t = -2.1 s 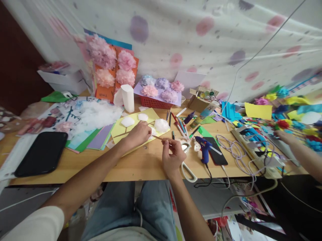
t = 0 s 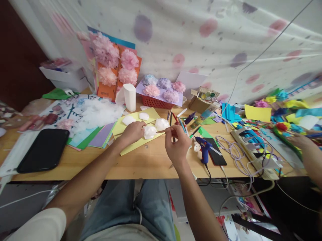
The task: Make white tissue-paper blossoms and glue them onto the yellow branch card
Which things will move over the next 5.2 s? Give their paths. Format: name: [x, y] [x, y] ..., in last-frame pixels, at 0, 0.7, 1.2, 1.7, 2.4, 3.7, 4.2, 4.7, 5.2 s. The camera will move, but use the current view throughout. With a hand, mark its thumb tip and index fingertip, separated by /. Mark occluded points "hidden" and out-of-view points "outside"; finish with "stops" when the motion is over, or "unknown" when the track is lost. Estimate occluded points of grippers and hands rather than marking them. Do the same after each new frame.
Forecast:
wooden craft stick: [162, 132] [125, 154] [133, 154] stops
small white fluffy tuft: hidden hidden [93, 115] [120, 120] [155, 153] [156, 157] [156, 161] [159, 156] [158, 160]
left hand: [142, 128]/[145, 127] [98, 120]/[98, 120] [93, 115]/[95, 117] [121, 121]/[121, 124] [157, 149]/[159, 154] [161, 156]/[158, 151] [160, 160]/[160, 147] [162, 157]/[158, 156] [161, 159]/[158, 158]
right hand: [169, 130]/[167, 133] [139, 169]/[131, 167] [134, 173]/[132, 166] [147, 159]/[144, 154] [158, 153]/[158, 151] [163, 164]/[159, 159] [157, 157]/[156, 157] [159, 155]/[158, 153] [160, 158]/[159, 156]

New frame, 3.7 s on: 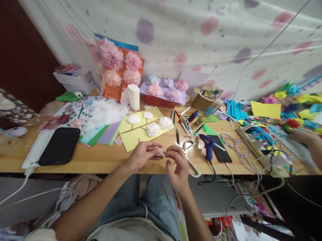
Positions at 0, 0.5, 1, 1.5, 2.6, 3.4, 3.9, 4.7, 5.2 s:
wooden craft stick: [139, 141] [139, 141] [139, 141] [139, 141] [139, 141] [139, 141] [139, 141] [172, 146] [163, 146]
small white fluffy tuft: [160, 152] [161, 157] [163, 151] [162, 155] [166, 151] [167, 145] [156, 131] [157, 129] hidden
left hand: [165, 151]/[162, 147] [164, 155]/[164, 143] [166, 152]/[162, 152] [165, 154]/[162, 153] [164, 149]/[163, 148] [167, 145]/[165, 148] [155, 132]/[155, 136] [157, 128]/[157, 129] [155, 131]/[156, 133]
right hand: [167, 159]/[163, 154] [161, 152]/[160, 153] [163, 150]/[162, 149] [164, 153]/[163, 152] [167, 151]/[169, 152] [172, 146]/[172, 147] [139, 178]/[139, 161] [179, 152]/[174, 149] [163, 147]/[159, 144]

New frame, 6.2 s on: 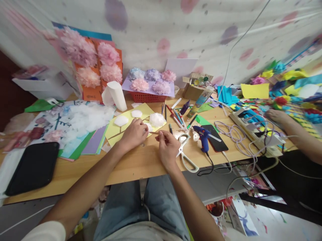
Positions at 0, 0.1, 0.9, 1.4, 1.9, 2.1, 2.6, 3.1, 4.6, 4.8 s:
left hand: [148, 130]/[147, 133] [147, 131]/[147, 132] [147, 131]/[146, 133] [147, 130]/[146, 133] [146, 132]/[146, 132] [146, 131]/[146, 133] [139, 128]/[142, 127] [133, 124]/[137, 125] stops
right hand: [161, 132]/[158, 133] [161, 132]/[158, 133] [162, 133]/[158, 134] [160, 133]/[157, 134] [161, 132]/[158, 134] [161, 132]/[158, 134] [159, 130]/[156, 134] [152, 125]/[150, 132] [159, 125]/[156, 130] [160, 127]/[156, 131]

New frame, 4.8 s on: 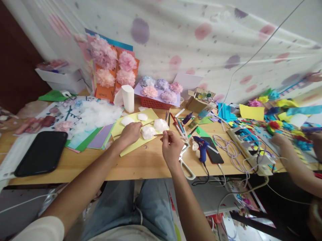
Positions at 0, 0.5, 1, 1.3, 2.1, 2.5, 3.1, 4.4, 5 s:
wooden craft stick: [160, 135] [157, 133] [159, 134] [158, 134] [154, 145] [133, 149] [139, 153] stops
small white fluffy tuft: hidden hidden hidden hidden hidden hidden [89, 123] [154, 143] [148, 129]
left hand: [139, 127]/[142, 128] [138, 127]/[141, 127] [139, 127]/[142, 128] [139, 127]/[142, 128] [125, 122]/[129, 120] [82, 120]/[87, 119] [89, 124]/[89, 124] [155, 143]/[153, 142] [150, 128]/[147, 127]
right hand: [166, 132]/[161, 136] [163, 130]/[158, 134] [164, 130]/[160, 135] [163, 130]/[158, 134] [156, 146]/[152, 144] [139, 160]/[134, 157] [138, 163]/[137, 159] [155, 143]/[155, 144] [187, 165]/[183, 152]

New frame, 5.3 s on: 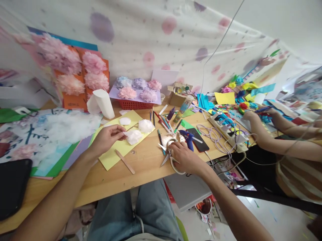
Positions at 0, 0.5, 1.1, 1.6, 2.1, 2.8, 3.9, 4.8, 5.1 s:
white-handled scissors: [171, 154] [173, 164] [180, 160] [174, 149] stops
small white fluffy tuft: [125, 133] [125, 132] [125, 132] [129, 134] [135, 140] [135, 142] [137, 143] [137, 147] [142, 155]
left hand: [127, 132]/[124, 132] [126, 131]/[123, 131] [127, 131]/[123, 131] [129, 133]/[125, 132] [137, 141]/[135, 141] [136, 139]/[135, 140] [140, 145]/[137, 147] [140, 145]/[138, 146] [143, 154]/[141, 155]
right hand: [177, 160]/[169, 155] [177, 168]/[173, 161] [183, 162]/[184, 163] [176, 150]/[174, 152] [136, 140]/[137, 137] [141, 143]/[137, 144] [136, 143]/[138, 142] [141, 146]/[140, 147] [142, 154]/[144, 154]

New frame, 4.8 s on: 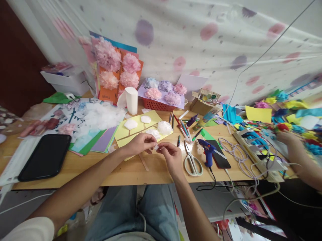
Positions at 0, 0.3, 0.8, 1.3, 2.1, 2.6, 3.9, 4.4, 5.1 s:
wooden craft stick: [143, 161] [143, 161] [143, 161] [143, 161] [179, 157] [176, 140] [173, 142] stops
small white fluffy tuft: [156, 147] [159, 156] [162, 147] [151, 136] hidden hidden hidden hidden hidden
left hand: [159, 146]/[157, 147] [161, 155]/[158, 156] [164, 148]/[160, 149] [150, 136]/[150, 139] [154, 134]/[152, 137] [156, 136]/[155, 138] [157, 137]/[155, 139] [157, 137]/[155, 139] [146, 134]/[150, 132]
right hand: [161, 147]/[158, 147] [159, 155]/[161, 155] [162, 146]/[163, 145] [136, 186]/[138, 167] [179, 156]/[181, 151] [178, 141]/[174, 142] [173, 143]/[169, 143] stops

